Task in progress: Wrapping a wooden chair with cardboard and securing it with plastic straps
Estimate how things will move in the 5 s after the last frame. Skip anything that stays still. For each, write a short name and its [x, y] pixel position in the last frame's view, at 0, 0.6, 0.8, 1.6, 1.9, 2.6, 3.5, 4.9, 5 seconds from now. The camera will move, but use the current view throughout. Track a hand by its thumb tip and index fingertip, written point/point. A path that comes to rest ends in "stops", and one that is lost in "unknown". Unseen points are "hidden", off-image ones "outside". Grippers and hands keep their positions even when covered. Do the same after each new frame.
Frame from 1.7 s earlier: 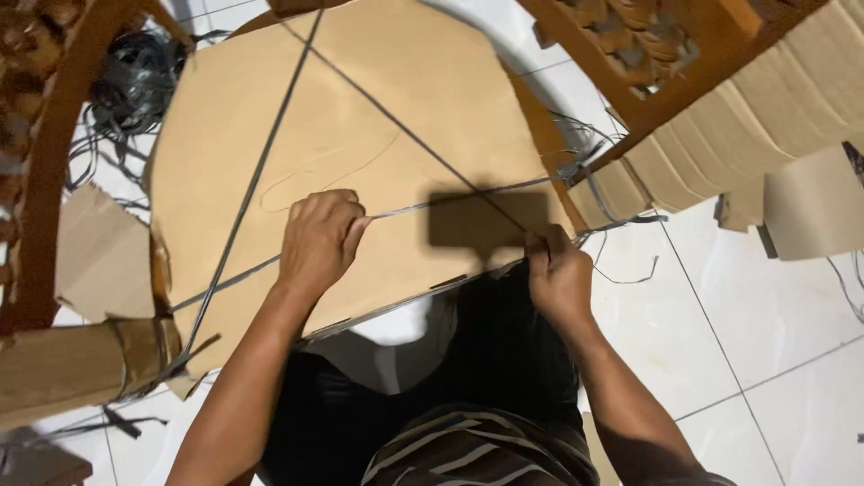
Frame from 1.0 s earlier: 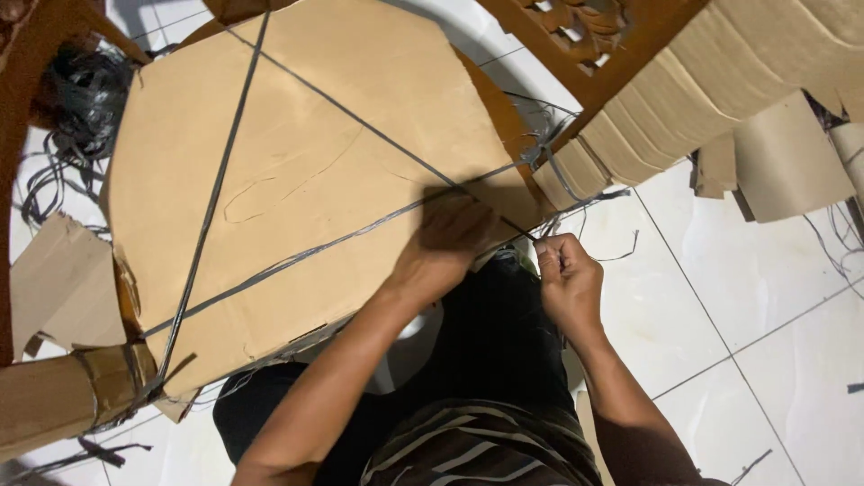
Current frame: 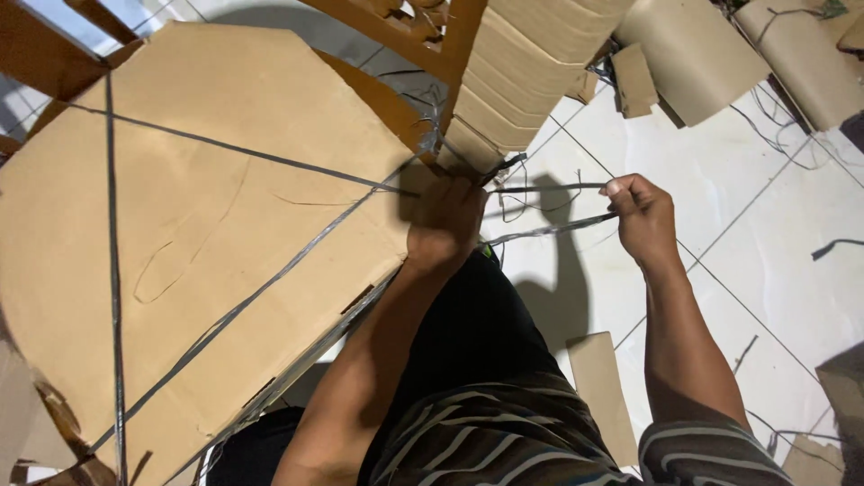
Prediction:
long dark grey plastic strap: [547, 188] [580, 194] [580, 191] [507, 211] [594, 204] [551, 171] [523, 179] [430, 128] [422, 134]
left hand: [480, 204]/[474, 205] [475, 193]/[472, 187] [477, 197]/[475, 189] [493, 205]/[488, 204] [494, 207]/[493, 207] [516, 212]/[509, 222] [536, 247]/[547, 218] [387, 124]/[376, 106] [382, 130]/[369, 112]
right hand: [611, 188]/[604, 193] [682, 193]/[687, 200] [689, 204]/[681, 201] [529, 229]/[535, 241] [731, 209]/[724, 218] [583, 221]/[574, 221] [536, 141]/[526, 140] [547, 122]/[540, 118] [552, 128]/[544, 124]

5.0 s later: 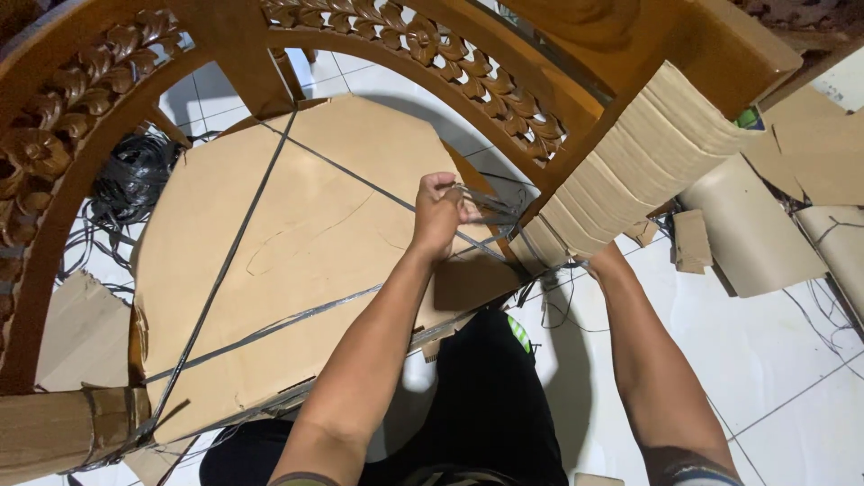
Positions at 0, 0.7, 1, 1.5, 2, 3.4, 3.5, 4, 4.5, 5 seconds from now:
long dark grey plastic strap: [486, 205] [461, 224] [453, 226] [429, 218] [426, 237] [377, 222] [362, 226] [281, 219] [269, 207] [278, 210]
left hand: [457, 192]/[451, 176] [419, 196]/[422, 175] [407, 201]/[402, 180] [401, 222]/[390, 205] [377, 218]/[379, 218] [237, 206]/[242, 210] [207, 211]/[212, 213] [176, 208]/[193, 206] [194, 194]/[224, 213] [272, 227]/[268, 233]
right hand: [593, 235]/[587, 230] [568, 319]/[558, 310] [518, 317]/[507, 304] [436, 247]/[439, 223] [390, 282]/[378, 244] [385, 277]/[363, 260] [382, 277]/[361, 262] [296, 236]/[289, 211] [279, 214]/[282, 216] [279, 212]/[282, 216]

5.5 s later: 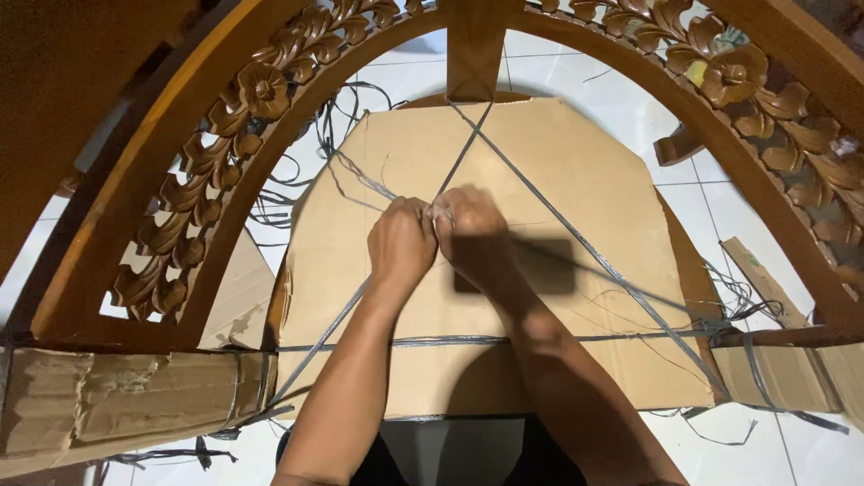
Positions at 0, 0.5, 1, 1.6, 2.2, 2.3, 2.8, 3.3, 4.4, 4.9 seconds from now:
long dark grey plastic strap: [435, 211] [452, 205] [446, 211] [461, 242] [490, 269] [488, 273] [498, 271] [487, 275] [488, 277] [493, 268]
left hand: [426, 217]/[424, 221] [424, 215]/[433, 218] [424, 213]/[434, 212] [428, 227]/[443, 227] [460, 230]/[453, 218] [462, 233]/[455, 226] [460, 225]/[445, 221] [458, 230]/[439, 233] [450, 223]/[442, 238] [451, 228]/[441, 223]
right hand: [435, 210]/[437, 203] [432, 242]/[433, 207] [422, 222]/[424, 230] [489, 273]/[479, 274] [538, 326]/[528, 332] [539, 331]/[527, 332] [542, 322]/[535, 332] [525, 309]/[520, 319] [536, 312]/[524, 325] [547, 300]/[530, 313]

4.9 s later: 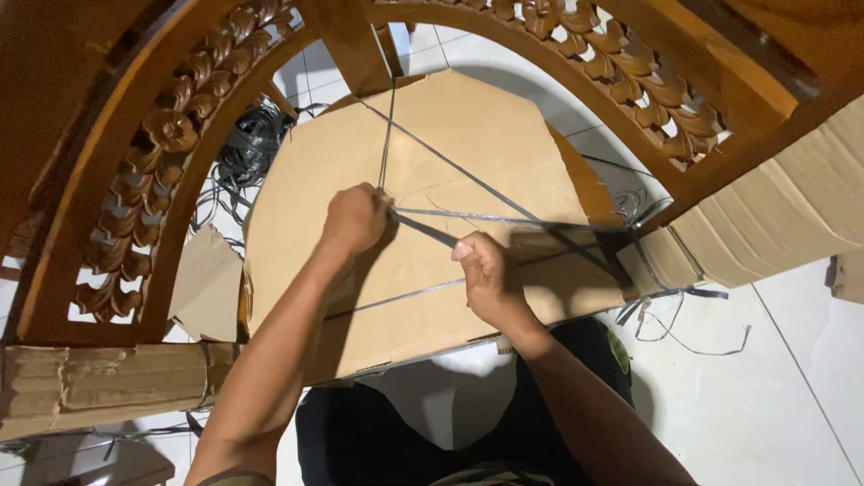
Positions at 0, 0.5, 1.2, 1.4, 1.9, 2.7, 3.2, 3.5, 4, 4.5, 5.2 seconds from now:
long dark grey plastic strap: [425, 228] [425, 229] [423, 226] [424, 228] [429, 227] [438, 227] [437, 227] [463, 220] [509, 201] [515, 208] [510, 214]
left hand: [387, 205]/[382, 204] [383, 215]/[384, 208] [372, 195]/[372, 198] [375, 196]/[374, 202] [384, 198]/[389, 211] [374, 210]/[369, 210] [370, 209]/[368, 198] [433, 227]/[432, 204] [503, 217]/[500, 199] [501, 211]/[493, 210] [494, 244]/[504, 209]
right hand: [464, 240]/[455, 255] [464, 244]/[456, 259] [478, 244]/[465, 261] [479, 244]/[466, 262] [480, 242]/[466, 263] [505, 246]/[496, 264] [503, 248]/[505, 251] [512, 230]/[517, 235] [523, 193]/[531, 204] [527, 195]/[536, 205] [535, 204]/[543, 214]

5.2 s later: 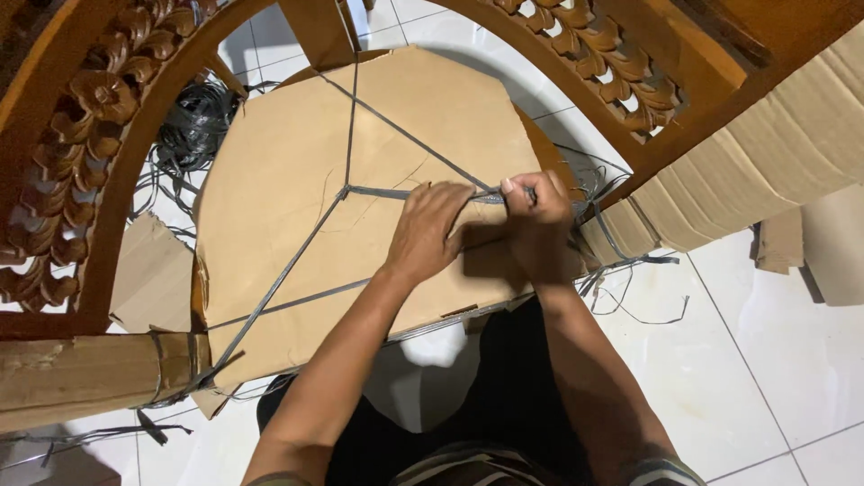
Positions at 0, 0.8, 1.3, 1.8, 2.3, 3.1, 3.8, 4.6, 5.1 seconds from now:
long dark grey plastic strap: [479, 196] [426, 222] [433, 222] [424, 228] [441, 230] [412, 222] [444, 272] [470, 262] [463, 260]
left hand: [464, 227]/[473, 191] [521, 260]/[524, 216] [350, 204]/[334, 181] [341, 208]/[336, 194] [401, 230]/[405, 209] [463, 245]/[471, 237] [444, 272]/[445, 258] [465, 265]/[465, 273] [464, 267]/[462, 258]
right hand: [503, 184]/[512, 194] [509, 247]/[514, 246] [519, 256]/[518, 252] [502, 270]/[513, 262] [516, 257]/[521, 257] [500, 266]/[509, 261] [486, 310]/[496, 303] [543, 278]/[551, 262] [496, 295]/[495, 283]

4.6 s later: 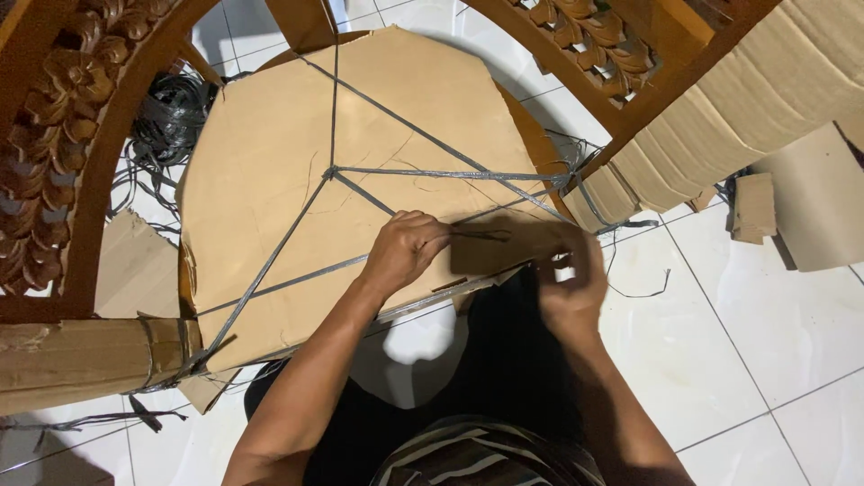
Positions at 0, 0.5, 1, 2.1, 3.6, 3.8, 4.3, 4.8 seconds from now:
long dark grey plastic strap: [456, 232] [450, 233] [443, 236] [439, 228] [446, 220] [445, 218] [445, 218] [452, 233]
left hand: [452, 235]/[452, 243] [451, 238]/[449, 229] [430, 227]/[429, 224] [433, 231]/[428, 233] [445, 224]/[436, 232] [443, 226]/[441, 229] [448, 230]/[440, 232] [457, 237]/[449, 232]
right hand: [527, 245]/[535, 227] [483, 267]/[482, 256] [478, 260]/[479, 259] [448, 217]/[451, 205] [456, 219]/[452, 224] [455, 225]/[462, 227] [453, 214]/[461, 210] [466, 246]/[469, 238]

